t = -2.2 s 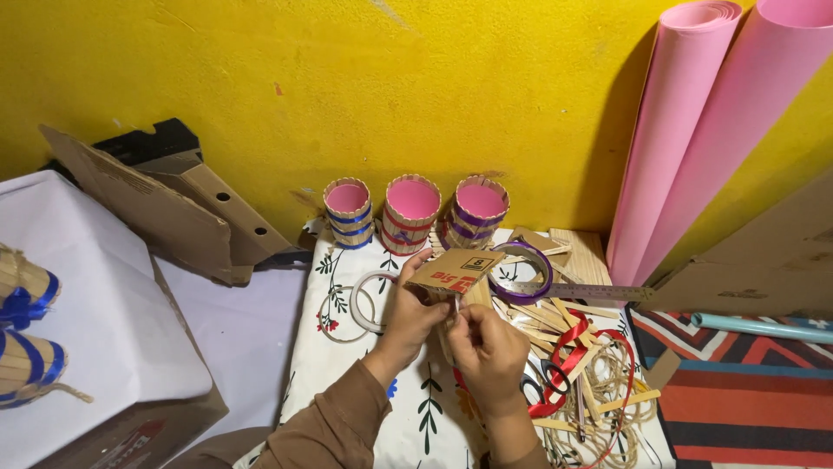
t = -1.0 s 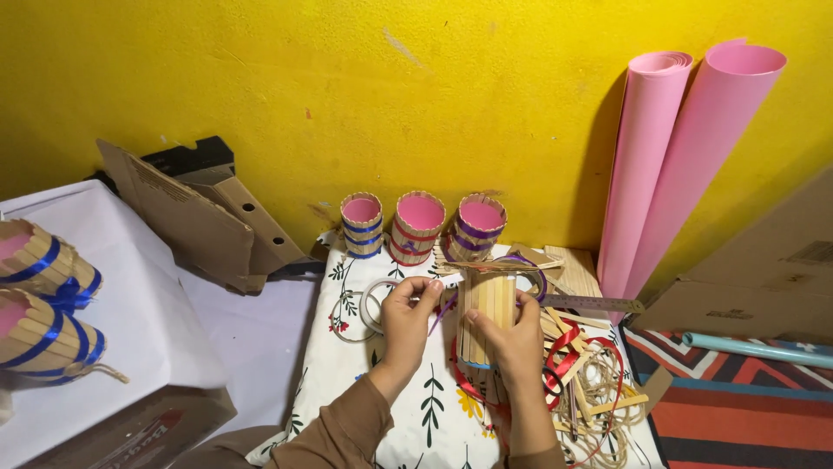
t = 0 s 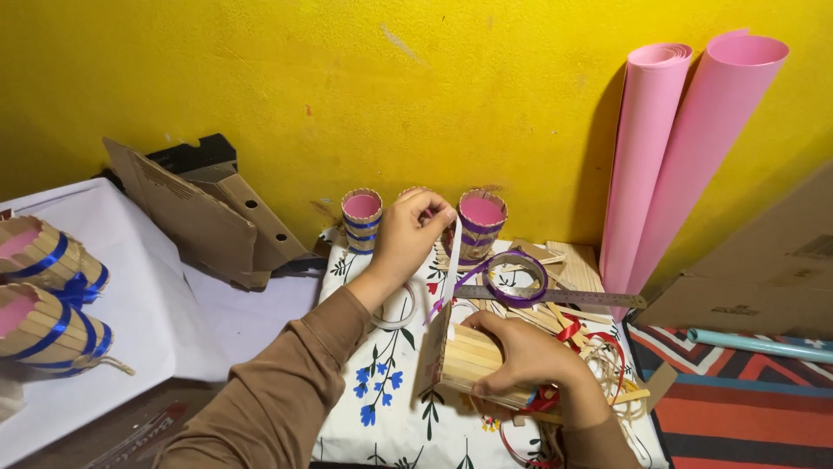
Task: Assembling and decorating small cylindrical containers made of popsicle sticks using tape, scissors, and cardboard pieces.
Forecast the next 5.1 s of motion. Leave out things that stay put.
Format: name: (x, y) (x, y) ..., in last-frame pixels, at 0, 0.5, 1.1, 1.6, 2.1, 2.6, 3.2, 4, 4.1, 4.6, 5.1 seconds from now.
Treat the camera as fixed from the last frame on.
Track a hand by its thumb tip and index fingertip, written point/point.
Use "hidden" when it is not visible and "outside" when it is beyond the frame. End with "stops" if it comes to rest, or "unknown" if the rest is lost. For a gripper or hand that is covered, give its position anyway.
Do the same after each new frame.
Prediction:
popsicle-stick coin bank with white slotted lid and cardboard base: (478, 361) (481, 325) (546, 305) (629, 305) (588, 323) (455, 344) (408, 326) stops
roll of purple ribbon: (515, 279) (515, 279) (515, 279) (515, 279) (515, 279) (515, 279) (515, 279) (523, 277) (541, 283) (520, 393) (458, 298)
white strip of tape backing: (454, 254) (443, 231) (436, 212) (482, 265) (497, 264) (497, 263) (497, 263) hidden hidden hidden hidden
roll of white double-sided tape: (394, 304) (394, 304) (394, 304) (394, 304) (394, 304) (392, 304) (388, 286) (381, 287) stops
left hand: (449, 214)/(450, 219) (432, 199)/(437, 203) (422, 206)/(431, 194) (545, 281)/(552, 282) (481, 271)/(487, 257) (383, 328)/(385, 318) (365, 285)/(368, 273) (414, 365)/(411, 345) (470, 400)/(476, 377) (496, 367)/(505, 339) (411, 267)/(427, 229)
right hand: (486, 392)/(466, 336) (475, 351)/(479, 296) (533, 315)/(558, 278) (610, 304)/(651, 283) (569, 341)/(597, 286) (425, 366)/(422, 343) (385, 356)/(379, 327) (533, 289)/(528, 274) (555, 299)/(549, 279) (538, 446)/(528, 427) (414, 347)/(451, 269)

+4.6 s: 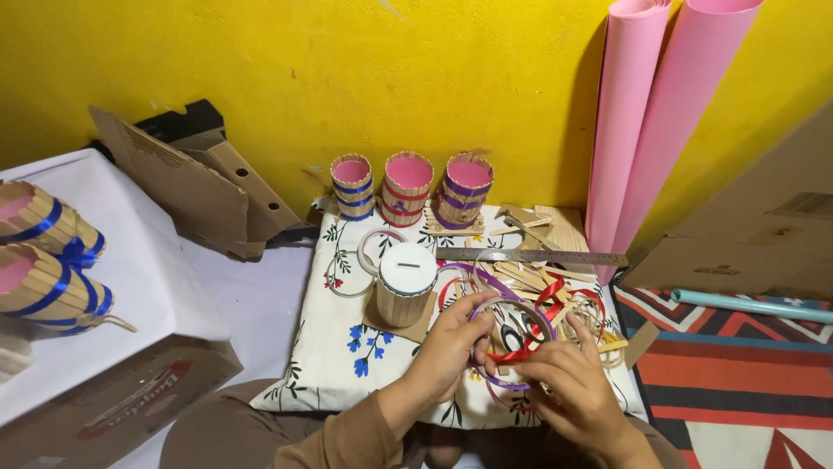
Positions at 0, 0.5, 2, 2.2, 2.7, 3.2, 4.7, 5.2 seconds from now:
roll of purple ribbon: (512, 343) (448, 246) (294, 300) (285, 239) (378, 224) (389, 230) (375, 230) (375, 230)
left hand: (488, 317)/(497, 293) (401, 214)/(418, 180) (263, 301)/(260, 274) (254, 246)/(255, 217) (347, 218)/(349, 201) (369, 234)/(360, 220) (360, 322)/(362, 313) (378, 333)/(374, 335)
right hand: (528, 390)/(518, 372) (410, 302)/(445, 228) (502, 326)/(500, 322) (502, 354)/(496, 351) (464, 393)/(464, 387) (449, 356)/(451, 351) (447, 317)/(449, 317) (444, 334)/(448, 335)

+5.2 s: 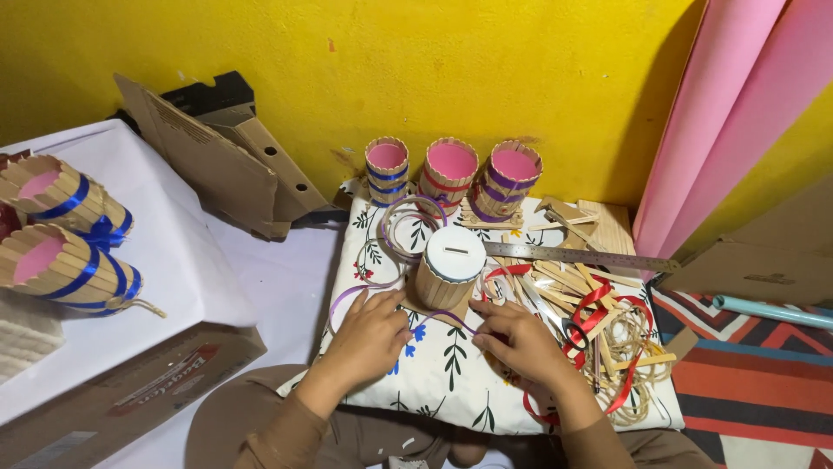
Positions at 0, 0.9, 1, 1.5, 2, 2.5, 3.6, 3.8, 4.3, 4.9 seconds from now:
popsicle-stick coin bank with white slotted lid and cardboard base: (448, 271) (464, 295) (463, 295) (477, 269) (488, 297) (479, 314) (488, 333) stops
left hand: (407, 336)/(402, 336) (418, 394)/(406, 391) (416, 396)/(405, 395) (413, 398)/(401, 397) (405, 420)/(411, 414) (404, 395)/(410, 393) (408, 331)/(427, 332) (412, 331)/(435, 325) (418, 339)/(424, 329) (503, 294)/(519, 265)
right hand: (478, 341)/(481, 342) (456, 334)/(487, 226) (450, 331)/(468, 227) (503, 281)/(519, 235) (503, 324)/(525, 308) (488, 345)/(517, 321) (514, 340)/(504, 322) (545, 328)/(512, 294) (630, 326)/(633, 315) (584, 351)/(579, 328)

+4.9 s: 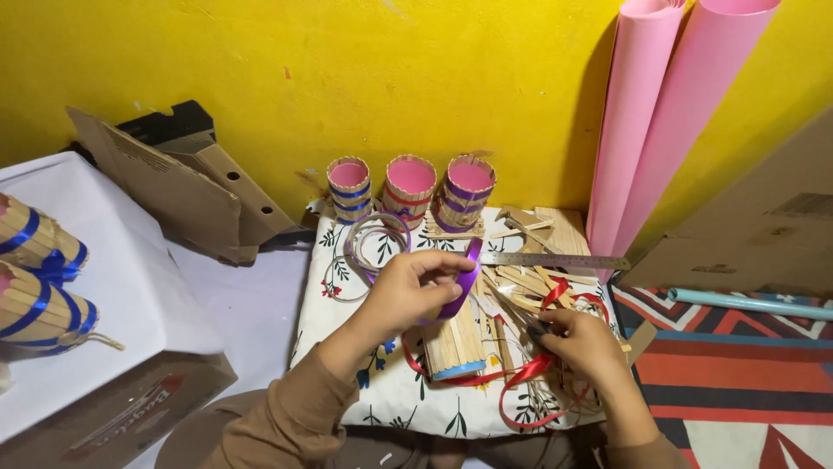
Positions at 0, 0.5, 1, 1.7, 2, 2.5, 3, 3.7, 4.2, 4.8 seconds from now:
black-handled scissors: (528, 320) (570, 326) (563, 315) (559, 316) (558, 317) (536, 335) (528, 344) stops
short offcut of purple ribbon: hidden hidden hidden hidden hidden (510, 263) (511, 268) (550, 178) (429, 235) (429, 235)
left hand: (456, 292)/(469, 264) (489, 276)/(504, 248) (503, 280)/(517, 247) (510, 289)/(528, 259) (509, 292)/(527, 259) (493, 304)/(517, 263) (492, 328)/(521, 289) (436, 316)/(432, 281) (447, 342)/(423, 309) (446, 364)/(436, 324)
right hand: (545, 343)/(541, 322) (572, 353)/(555, 319) (561, 339)/(551, 309) (555, 339)/(551, 313) (554, 345)/(552, 319) (541, 362)/(552, 336) (523, 291)/(517, 299) (550, 230)/(556, 228) (486, 309)/(478, 307) (460, 346)/(458, 350)

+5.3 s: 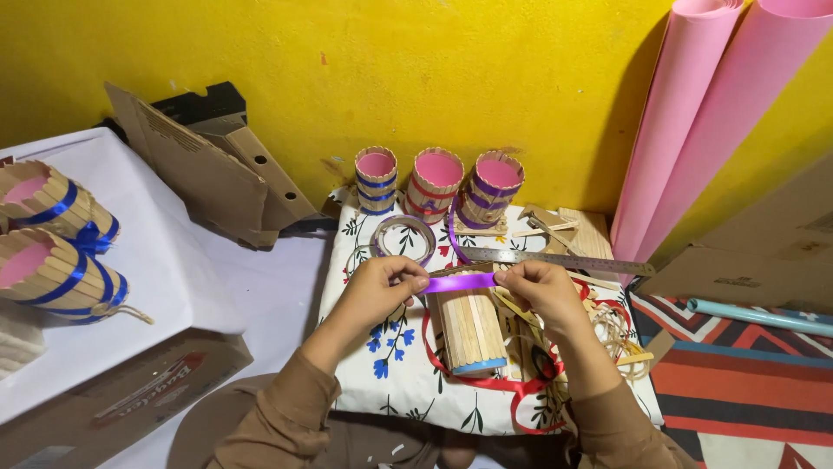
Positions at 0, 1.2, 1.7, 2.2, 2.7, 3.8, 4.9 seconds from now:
left hand: (424, 285)/(428, 277) (426, 281)/(425, 276) (425, 280)/(421, 272) (424, 283)/(411, 277) (425, 286)/(411, 278) (429, 287)/(416, 280) (431, 286)/(419, 279)
right hand: (497, 278)/(502, 288) (500, 270)/(504, 277) (500, 271)/(504, 275) (497, 272)/(501, 278) (497, 271)/(500, 278) (490, 275)/(492, 284) (496, 275)/(506, 269)

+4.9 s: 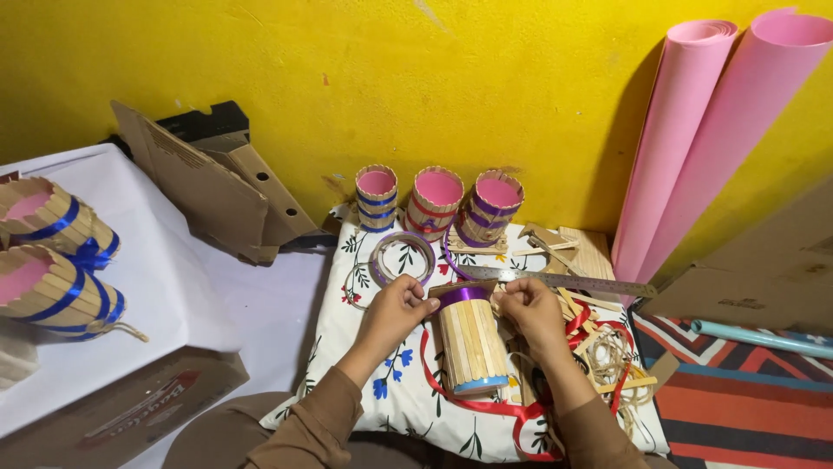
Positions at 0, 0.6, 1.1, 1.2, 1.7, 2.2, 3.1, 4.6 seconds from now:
popsicle-stick coin bank with white slotted lid and cardboard base: (471, 339) (467, 335) (500, 333) (501, 334) (515, 329) (527, 312) (550, 291) (541, 342)
roll of purple ribbon: (402, 261) (402, 261) (402, 261) (402, 261) (402, 261) (422, 263) (439, 268) (439, 268)
left hand: (432, 306)/(420, 299) (431, 303)/(424, 298) (461, 294)/(448, 280) (465, 295)/(450, 279) (469, 291)/(450, 272) (470, 284)/(453, 261) (491, 328)/(483, 322) (492, 300)/(494, 301)
right hand: (496, 296)/(507, 290) (454, 335)/(503, 270) (504, 323)/(534, 280) (508, 325)/(535, 281) (530, 316)/(540, 281) (554, 300)/(546, 274) (588, 280)/(567, 259) (567, 327)/(553, 289)

